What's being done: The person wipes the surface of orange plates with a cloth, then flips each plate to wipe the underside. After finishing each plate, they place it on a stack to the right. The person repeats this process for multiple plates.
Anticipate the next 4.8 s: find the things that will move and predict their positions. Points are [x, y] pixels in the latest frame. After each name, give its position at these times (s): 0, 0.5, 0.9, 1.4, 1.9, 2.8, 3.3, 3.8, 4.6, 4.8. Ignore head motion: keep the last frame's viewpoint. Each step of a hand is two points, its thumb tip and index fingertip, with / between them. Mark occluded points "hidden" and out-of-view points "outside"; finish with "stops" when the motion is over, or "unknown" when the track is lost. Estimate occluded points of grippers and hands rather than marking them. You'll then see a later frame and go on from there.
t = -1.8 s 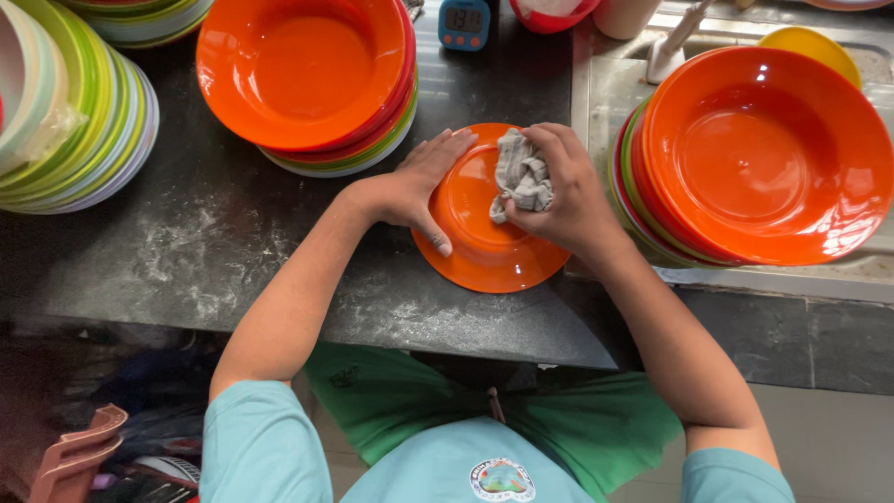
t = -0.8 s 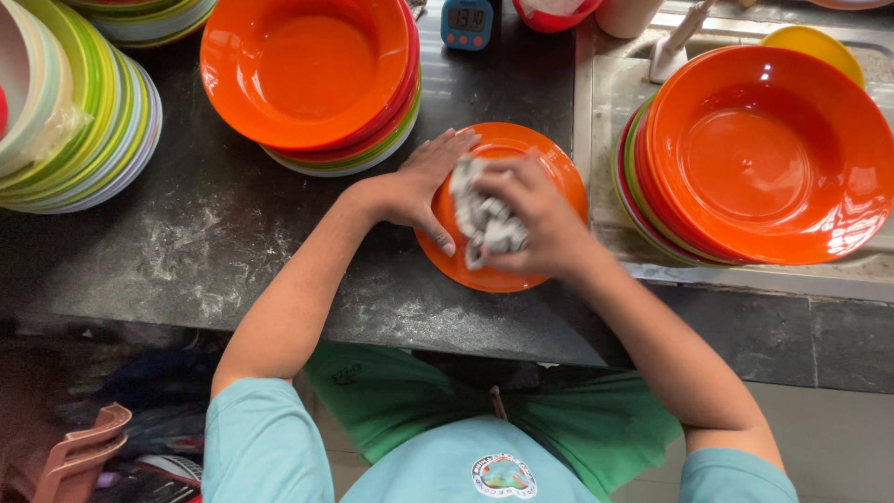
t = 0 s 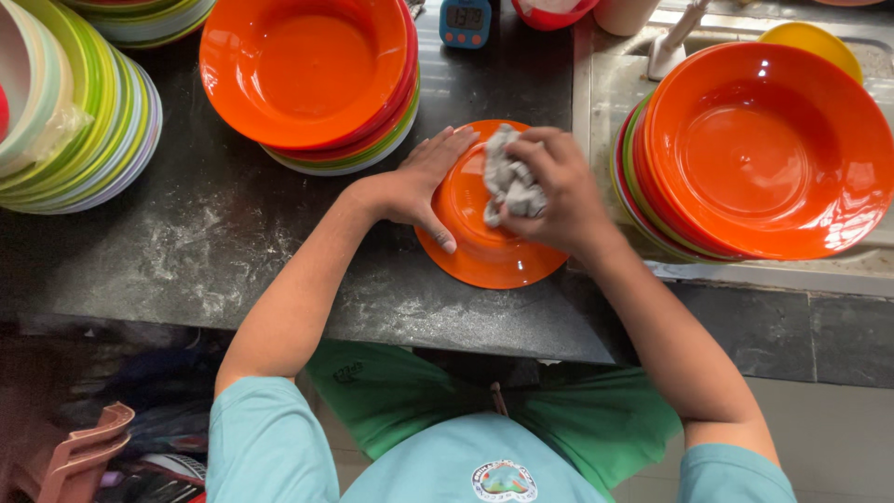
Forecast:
grey-white striped cloth: [513, 177] [491, 190] [515, 174] [499, 179] [482, 192] [480, 202] [470, 202] [477, 197] [475, 196] [503, 177]
right hand: [503, 215]/[506, 151] [489, 229]/[488, 170] [502, 205]/[511, 144] [493, 221]/[494, 159] [484, 240]/[480, 178] [481, 243]/[478, 184] [475, 242]/[471, 186] [480, 236]/[473, 185] [476, 234]/[474, 183] [495, 210]/[496, 154]

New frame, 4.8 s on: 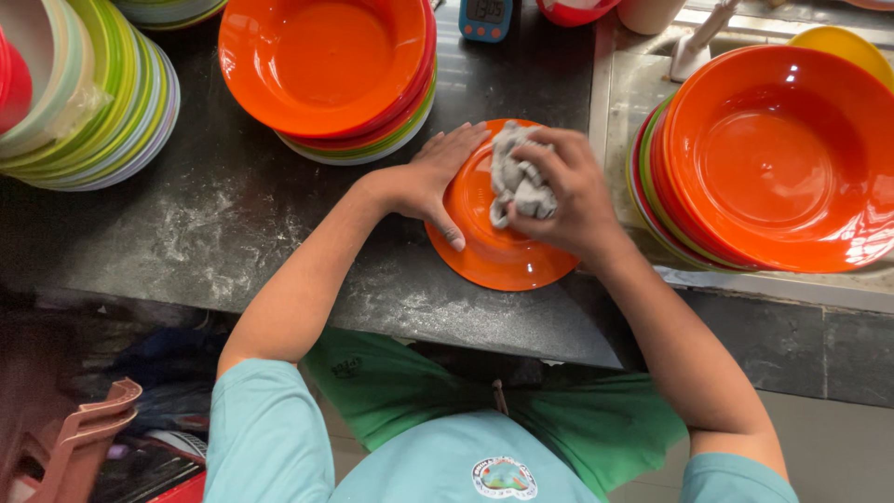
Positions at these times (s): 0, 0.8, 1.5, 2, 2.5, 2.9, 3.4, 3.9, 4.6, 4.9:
grey-white striped cloth: [520, 176] [507, 185] [488, 188] [480, 199] [487, 192] [486, 192] [504, 185] [525, 176] [490, 203] [532, 173]
right hand: [510, 209]/[514, 152] [506, 225]/[503, 165] [493, 233]/[492, 173] [487, 248]/[483, 187] [494, 240]/[487, 181] [495, 233]/[488, 179] [504, 225]/[502, 170] [513, 215]/[514, 158] [488, 246]/[486, 190] [520, 209]/[530, 150]

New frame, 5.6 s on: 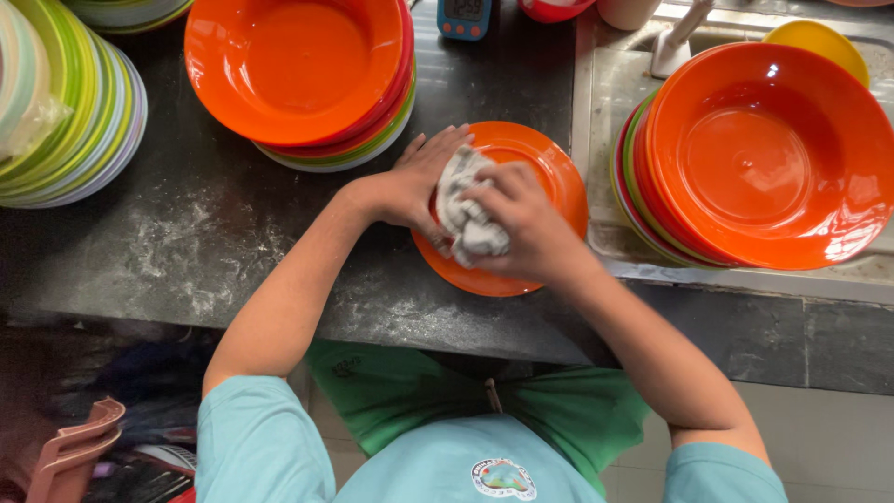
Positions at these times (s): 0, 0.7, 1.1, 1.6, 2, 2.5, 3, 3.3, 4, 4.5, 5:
orange plastic plate: [500, 210] [500, 210] [500, 210] [500, 210] [500, 210] [500, 210] [500, 210] [488, 211] [522, 225] [544, 206] [679, 182]
grey-white striped cloth: [469, 207] [480, 201] [490, 192] [458, 208] [446, 209] [456, 198] [465, 184] [441, 250] [480, 195] [459, 247] [459, 247]
left hand: [445, 260]/[470, 131] [448, 259]/[472, 134] [449, 261]/[474, 133] [457, 252]/[483, 139] [455, 244]/[476, 137] [454, 244]/[467, 120] [482, 217]/[475, 135] [475, 287]/[436, 219] [518, 238]/[479, 152] [480, 322]/[457, 188] [549, 173]/[569, 113]
right hand: [476, 252]/[470, 188] [482, 250]/[473, 185] [488, 239]/[486, 175] [471, 259]/[459, 196] [461, 259]/[452, 195] [468, 258]/[479, 166] [503, 194]/[517, 139] [490, 182]/[528, 148] [551, 276]/[540, 233] [573, 319]/[561, 287] [651, 273]/[701, 226]

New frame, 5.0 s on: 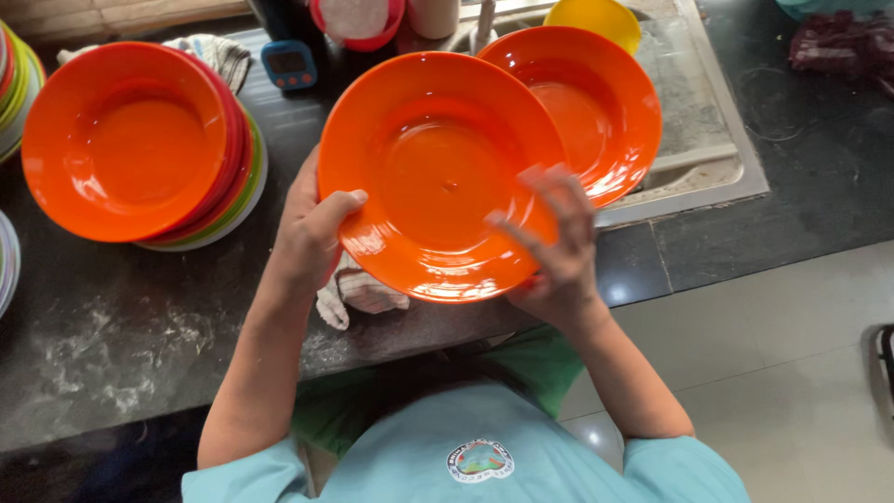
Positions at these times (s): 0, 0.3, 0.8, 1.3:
orange plastic plate: [446, 177] [552, 141] [590, 109] [591, 111]
left hand: [359, 196]/[367, 138] [441, 152]/[448, 105] [503, 131]/[476, 65] [505, 134]/[482, 57]
right hand: [482, 255]/[488, 206] [634, 207]/[644, 119] [641, 169]/[680, 108] [635, 167]/[667, 109]

